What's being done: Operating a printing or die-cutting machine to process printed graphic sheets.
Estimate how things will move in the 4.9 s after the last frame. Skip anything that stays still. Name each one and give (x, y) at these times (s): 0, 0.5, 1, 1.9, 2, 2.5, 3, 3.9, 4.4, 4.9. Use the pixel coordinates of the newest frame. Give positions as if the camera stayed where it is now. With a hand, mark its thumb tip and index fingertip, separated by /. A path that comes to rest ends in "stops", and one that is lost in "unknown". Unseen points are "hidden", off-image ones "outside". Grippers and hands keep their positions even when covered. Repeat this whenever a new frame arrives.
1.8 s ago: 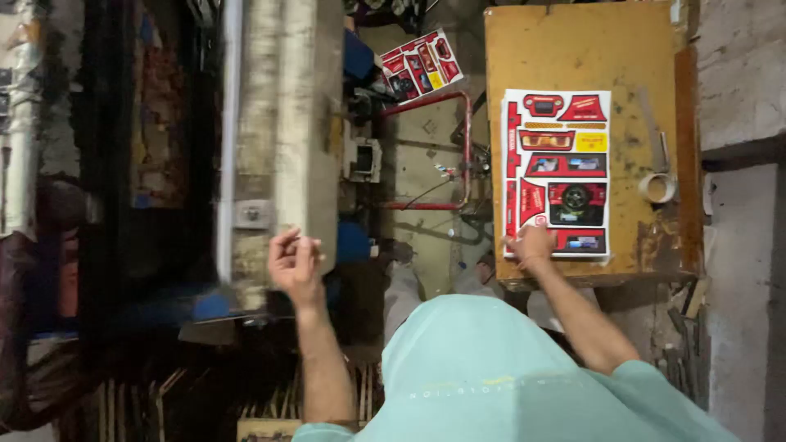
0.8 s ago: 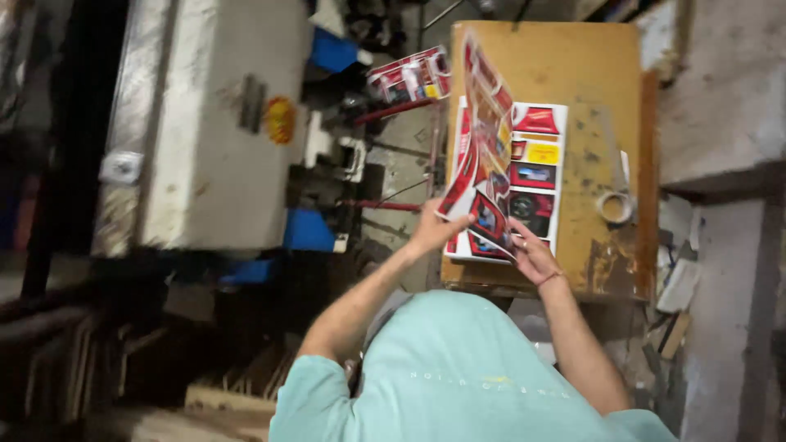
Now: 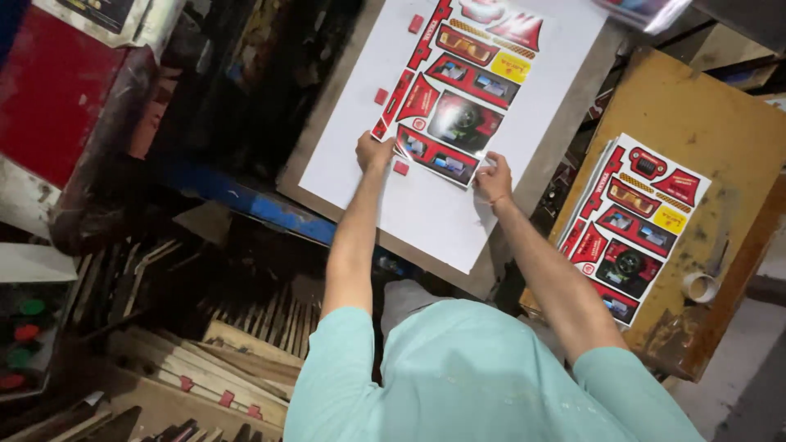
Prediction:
red printed sticker sheet: (461, 88) (411, 71) (411, 71) (411, 71) (411, 71) hidden hidden hidden hidden hidden
red printed sticker sheet: (630, 231) (630, 231) (637, 245) (610, 168) (567, 135) (443, 76) (394, 53) stops
red printed sticker sheet: hidden hidden hidden (630, 231) (630, 231) (630, 231) (630, 231) (635, 238) (569, 117) (437, 61)
left hand: (393, 139)/(380, 138) (368, 162)/(358, 150) (546, 285)/(548, 271) (520, 210)/(521, 193) (461, 187)/(459, 175) (381, 133)/(370, 134) (382, 159)/(373, 147) (585, 276)/(580, 261) (470, 178)/(464, 163) (378, 123)/(371, 123)
right hand: (481, 172)/(486, 154) (569, 232)/(576, 232) (563, 288)/(569, 291) (593, 246)/(589, 226) (567, 224)/(565, 202) (474, 159)/(478, 141) (560, 244)/(574, 255) (605, 294)/(619, 288) (570, 212)/(567, 187) (472, 148)/(479, 133)

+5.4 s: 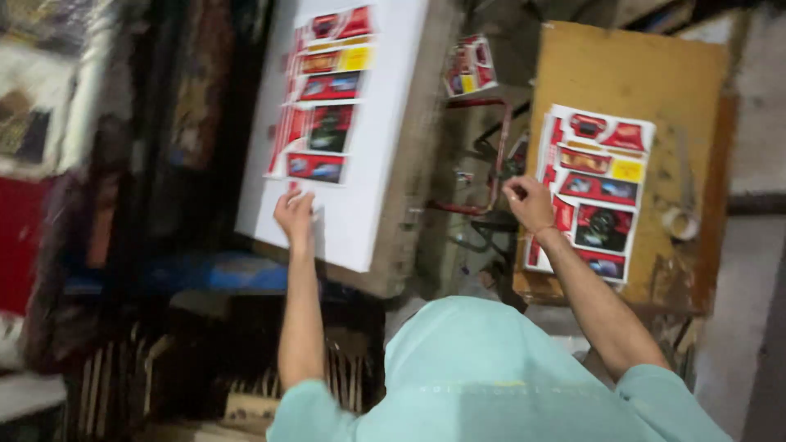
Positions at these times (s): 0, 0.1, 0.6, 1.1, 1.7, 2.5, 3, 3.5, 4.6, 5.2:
red printed sticker sheet: (592, 194) (592, 194) (599, 204) (594, 198) (414, 97) (306, 98) (306, 98) (306, 98) (306, 98) hidden
red printed sticker sheet: hidden hidden hidden hidden (586, 189) (586, 189) (593, 200) (583, 192) (378, 106) hidden
left hand: (311, 195)/(301, 192) (327, 216)/(315, 210) (541, 277)/(537, 264) (590, 242)/(573, 231) (361, 188)/(354, 184) (299, 204)/(286, 198) (514, 252)/(511, 238) (575, 248)/(563, 234) (333, 169)/(324, 172) (367, 217)/(355, 204)
right hand: (504, 188)/(505, 181) (534, 222)/(543, 222) (545, 262)/(550, 263) (600, 257)/(597, 244) (460, 180)/(463, 158) (514, 188)/(520, 187) (538, 254)/(544, 254) (592, 263)/(595, 254) (429, 173)/(425, 159) (523, 247)/(536, 250)

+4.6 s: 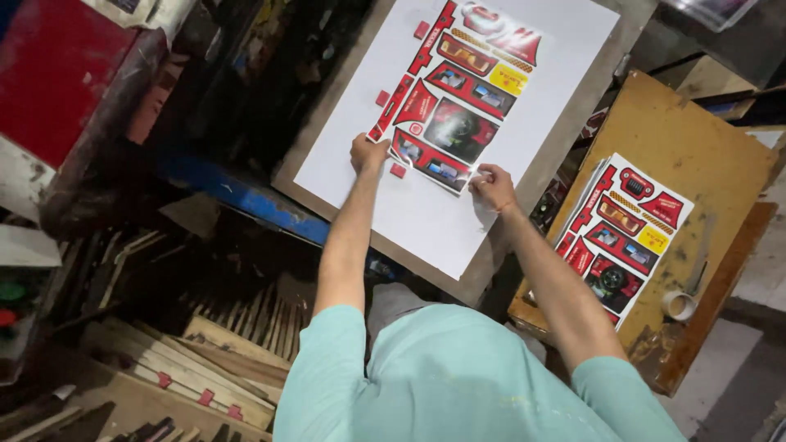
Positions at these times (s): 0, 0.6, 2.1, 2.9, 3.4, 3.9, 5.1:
red printed sticker sheet: (617, 246) (617, 246) (483, 94) (414, 52) hidden hidden hidden
red printed sticker sheet: hidden hidden (642, 253) (642, 253) (653, 263) (648, 264) (460, 87)
left hand: (388, 143)/(378, 143) (424, 206)/(417, 189) (412, 160)/(406, 157) (370, 151)/(361, 140) (538, 285)/(541, 274) (590, 290)/(585, 273) (377, 141)/(371, 141)
right hand: (480, 179)/(481, 164) (541, 281)/(552, 288) (504, 179)/(510, 165) (562, 236)/(572, 234) (559, 283)/(564, 282) (595, 312)/(604, 307) (488, 176)/(487, 164)

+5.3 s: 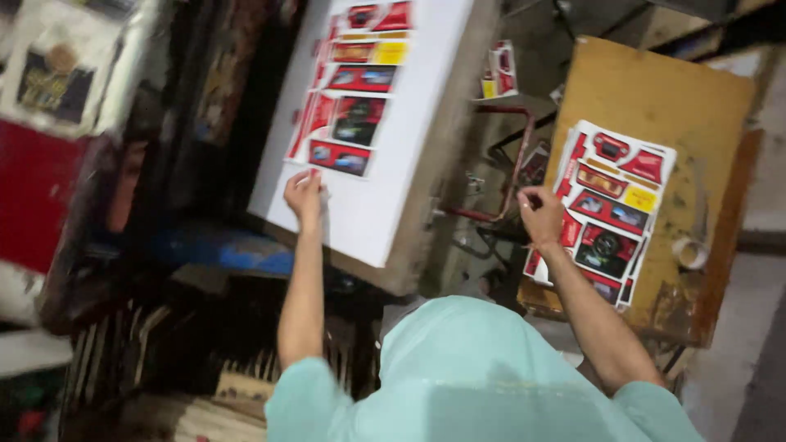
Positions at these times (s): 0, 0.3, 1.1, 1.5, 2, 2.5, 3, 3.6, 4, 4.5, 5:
red printed sticker sheet: (604, 215) (604, 215) (607, 208) (536, 143) (382, 92) (337, 89) (337, 89) (337, 89) (337, 89) (337, 89) hidden
red printed sticker sheet: hidden hidden hidden (591, 192) (591, 192) (591, 192) (600, 200) (587, 184) (479, 110) (400, 87) (319, 78)
left hand: (317, 174)/(308, 172) (389, 208)/(381, 195) (573, 243)/(561, 231) (451, 198)/(446, 187) (342, 154)/(330, 155) (311, 174)/(300, 170) (515, 252)/(512, 239) (581, 235)/(578, 221) (413, 186)/(404, 174) (350, 149)/(339, 153) (321, 185)/(309, 178)
right hand: (522, 197)/(524, 193) (515, 247)/(537, 247) (590, 267)/(602, 258) (548, 213)/(542, 191) (427, 155)/(433, 136) (525, 184)/(530, 181) (539, 245)/(545, 248) (588, 253)/(581, 240) (526, 195)/(519, 172) (439, 159)/(442, 141) (532, 205)/(540, 212)

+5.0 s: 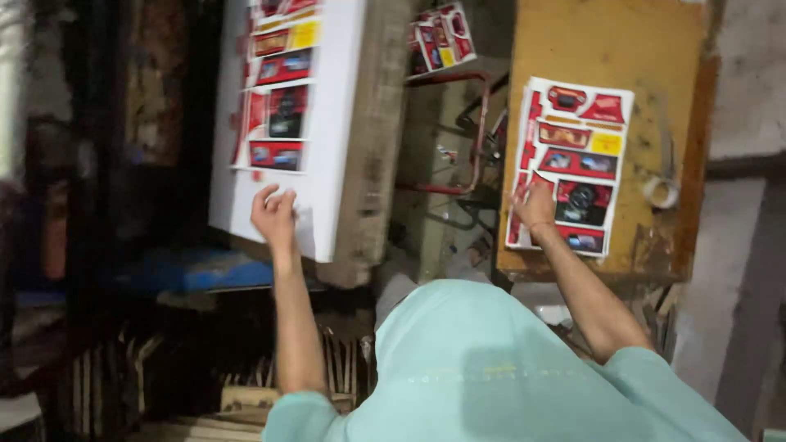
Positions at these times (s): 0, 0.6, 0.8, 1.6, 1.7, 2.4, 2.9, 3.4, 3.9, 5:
red printed sticker sheet: (572, 167) (574, 178) (564, 174) (391, 86) (369, 79) (282, 101) (282, 101) (282, 101) (282, 101) hidden
red printed sticker sheet: hidden hidden hidden (569, 169) (569, 169) (569, 169) (583, 180) (585, 189) (515, 108) (294, 99)
left hand: (291, 193)/(278, 187) (525, 258)/(523, 247) (535, 235)/(528, 224) (337, 172)/(331, 169) (323, 165)/(316, 163) (273, 181)/(259, 176) (486, 234)/(485, 221) (558, 232)/(553, 216) (420, 187)/(414, 177) (307, 191)/(293, 181)
right hand: (514, 193)/(523, 200) (523, 238)/(529, 236) (556, 238)/(561, 230) (450, 168)/(452, 144) (419, 157)/(423, 140) (486, 171)/(488, 170) (518, 236)/(523, 237) (580, 242)/(588, 233) (526, 188)/(525, 163) (515, 208)/(528, 209)

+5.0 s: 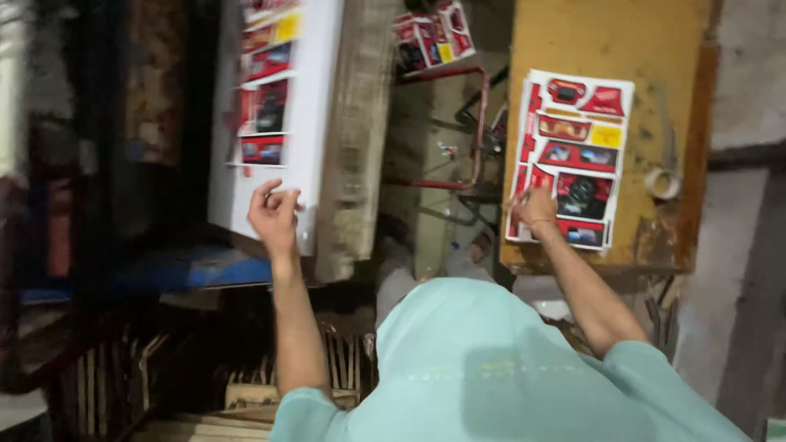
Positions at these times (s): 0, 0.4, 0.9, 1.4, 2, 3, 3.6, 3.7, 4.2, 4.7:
red printed sticker sheet: (572, 160) (585, 166) (571, 169) (467, 99) (330, 77) hidden hidden hidden hidden outside
red printed sticker sheet: hidden hidden hidden (560, 153) (560, 153) (559, 157) (547, 128) (526, 120) (350, 65) (325, 64)
left hand: (296, 195)/(282, 186) (492, 225)/(489, 214) (559, 215)/(547, 203) (398, 183)/(393, 174) (291, 155)/(284, 159) (513, 239)/(511, 225) (568, 204)/(561, 193) (524, 190)/(517, 172) (304, 156)/(294, 152) (270, 152)/(262, 152)
right hand: (510, 199)/(523, 199) (524, 225)/(533, 227) (578, 229)/(583, 218) (516, 184)/(510, 157) (394, 140)/(394, 122) (519, 214)/(520, 213) (571, 214)/(559, 196) (558, 205)/(545, 182) (392, 139)/(397, 122) (410, 120)/(406, 107)

